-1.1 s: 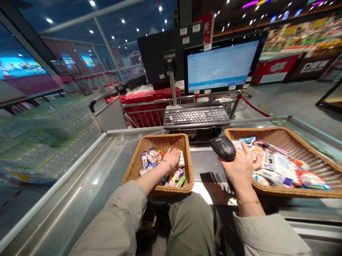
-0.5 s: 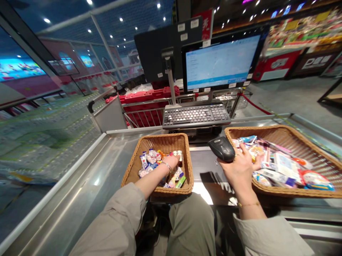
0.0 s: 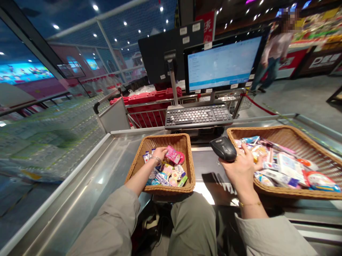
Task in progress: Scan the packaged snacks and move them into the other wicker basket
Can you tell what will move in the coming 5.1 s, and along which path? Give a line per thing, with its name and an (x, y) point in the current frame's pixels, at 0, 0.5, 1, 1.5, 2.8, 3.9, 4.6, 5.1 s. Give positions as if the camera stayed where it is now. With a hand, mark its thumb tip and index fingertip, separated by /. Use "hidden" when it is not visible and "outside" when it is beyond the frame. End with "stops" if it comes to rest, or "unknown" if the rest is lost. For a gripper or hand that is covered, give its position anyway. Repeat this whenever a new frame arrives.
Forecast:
flat pink snack packet: (173, 154) (177, 158) (177, 159) (177, 159) (178, 159) (184, 140) (202, 139) (203, 140)
left hand: (167, 150)/(169, 151) (171, 154)/(170, 149) (183, 166)/(185, 158) (177, 148)/(168, 147) (171, 160)/(178, 154) (179, 146)/(177, 134) (195, 146)/(195, 132) (196, 146)/(196, 132)
right hand: (221, 154)/(225, 149) (222, 155)/(225, 149) (222, 155)/(225, 150) (222, 156)/(225, 150) (223, 156)/(226, 152) (221, 158)/(222, 153) stops

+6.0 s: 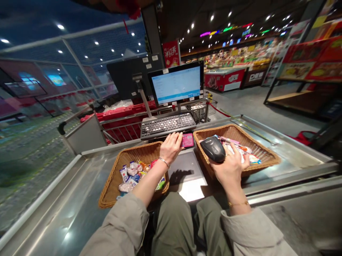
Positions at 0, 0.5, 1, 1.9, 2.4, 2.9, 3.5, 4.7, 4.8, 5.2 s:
black handheld barcode scanner: (213, 149) (246, 149) (265, 153) (235, 147) (208, 145) (194, 148) (193, 151) (190, 153) (189, 153) (187, 154)
flat pink snack packet: (187, 141) (208, 143) (227, 140) hidden hidden (224, 146) stops
small white wrapped snack: hidden hidden hidden hidden hidden hidden hidden (157, 169) (154, 165) (152, 157)
left hand: (183, 147)/(182, 134) (201, 147)/(202, 135) (215, 144)/(219, 135) (194, 158)/(195, 147) (162, 162)/(164, 152) (153, 168)/(155, 159) (154, 173)/(162, 170) (151, 167)/(155, 165) (149, 164)/(153, 161) (145, 158)/(148, 155)
right hand: (210, 154)/(215, 147) (238, 153)/(245, 152) (254, 156)/(261, 158) (227, 152)/(234, 152) (202, 151)/(208, 147) (191, 154)/(194, 151) (190, 156)/(194, 154) (188, 159)/(191, 157) stops

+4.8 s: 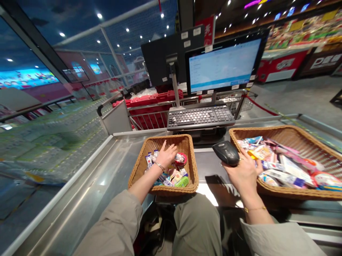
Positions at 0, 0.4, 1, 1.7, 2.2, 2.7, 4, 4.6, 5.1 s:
black handheld barcode scanner: (226, 153) (223, 154) (217, 155) (213, 159) (211, 159) (211, 161) (269, 159) outside outside
small white wrapped snack: (179, 157) (178, 149) (186, 140) (193, 141) (193, 142) (193, 141) (222, 139) (255, 143) (276, 142)
left hand: (174, 155)/(178, 153) (171, 149)/(174, 146) (181, 145)/(181, 137) (189, 145)/(187, 137) (189, 146)/(188, 138) (189, 146)/(188, 138) (215, 143)/(216, 134) (248, 144)/(251, 137) (263, 141)/(272, 129)
right hand: (225, 160)/(227, 158) (222, 161)/(224, 157) (218, 161)/(219, 157) (218, 163)/(216, 158) (216, 164)/(214, 160) (216, 165)/(213, 161) (263, 164)/(273, 153) (327, 176)/outside outside

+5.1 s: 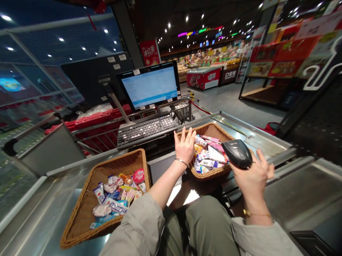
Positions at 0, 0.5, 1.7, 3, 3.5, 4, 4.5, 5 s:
black handheld barcode scanner: (238, 154) (223, 153) (168, 155) (172, 157) (169, 159) (163, 164) (160, 166) (159, 168)
round snack cup with red lid: (139, 176) (139, 176) (139, 176) (136, 169) (134, 162) (138, 160) (142, 160) (142, 159)
left hand: (193, 142)/(196, 132) (185, 155)/(182, 143) (140, 181)/(134, 164) (139, 178)/(135, 162) (135, 168)/(129, 151) (141, 165)/(134, 150) (147, 165)/(138, 151) (146, 163)/(140, 150)
right hand: (229, 157)/(238, 153) (217, 158)/(223, 154) (167, 163)/(169, 154) (172, 165)/(172, 158) (171, 167)/(170, 160) (165, 170)/(164, 164) (162, 172)/(160, 166) (161, 172)/(160, 167)

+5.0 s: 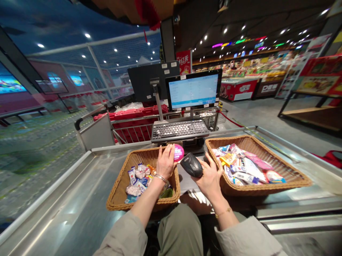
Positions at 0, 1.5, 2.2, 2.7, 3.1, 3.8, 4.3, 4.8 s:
black handheld barcode scanner: (192, 166) (237, 165) (282, 168) (286, 170) (263, 165) (216, 156) (202, 158) (202, 160)
round snack cup with red lid: (177, 153) (212, 148) (236, 150) stops
left hand: (176, 159)/(175, 145) (209, 155)/(209, 138) (231, 155)/(236, 140) (232, 154)/(234, 142) (216, 163)/(211, 147) (173, 169)/(168, 154) (147, 174)/(145, 161) (149, 176)/(143, 168)
right hand: (194, 170)/(192, 165) (236, 171)/(241, 158) (273, 171)/(282, 166) (276, 173)/(285, 169) (254, 169)/(261, 167) (211, 162)/(217, 156) (200, 165)/(203, 158) (200, 167)/(202, 162)

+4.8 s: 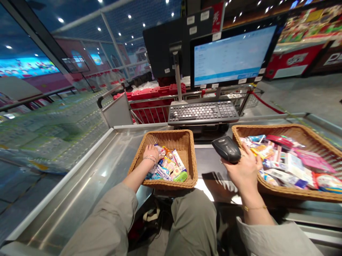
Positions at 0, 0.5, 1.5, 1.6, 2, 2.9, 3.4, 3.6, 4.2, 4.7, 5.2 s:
black handheld barcode scanner: (227, 149) (228, 150) (230, 151) (230, 150) (228, 150) (225, 151) (220, 154) (220, 155) (219, 155) (219, 156) (230, 156)
small clear pink-and-white snack packet: hidden hidden hidden (161, 159) (170, 153) (178, 150) (193, 141) (197, 139) (201, 138) (201, 137) (207, 135)
left hand: (164, 156)/(158, 148) (163, 160)/(158, 155) (163, 166)/(160, 155) (163, 168)/(162, 155) (175, 162)/(172, 146) (179, 158)/(178, 137) (191, 146)/(195, 128) (195, 144)/(200, 127) (199, 144)/(202, 126) (200, 144)/(202, 125) (205, 142)/(208, 123)
right hand: (223, 156)/(226, 151) (226, 156)/(228, 150) (227, 157)/(230, 149) (227, 157)/(230, 150) (226, 157)/(228, 151) (225, 159)/(226, 151) (223, 160)/(221, 153) (222, 160)/(222, 152) (224, 161)/(222, 156) (223, 161)/(221, 157) (233, 161)/(232, 156)

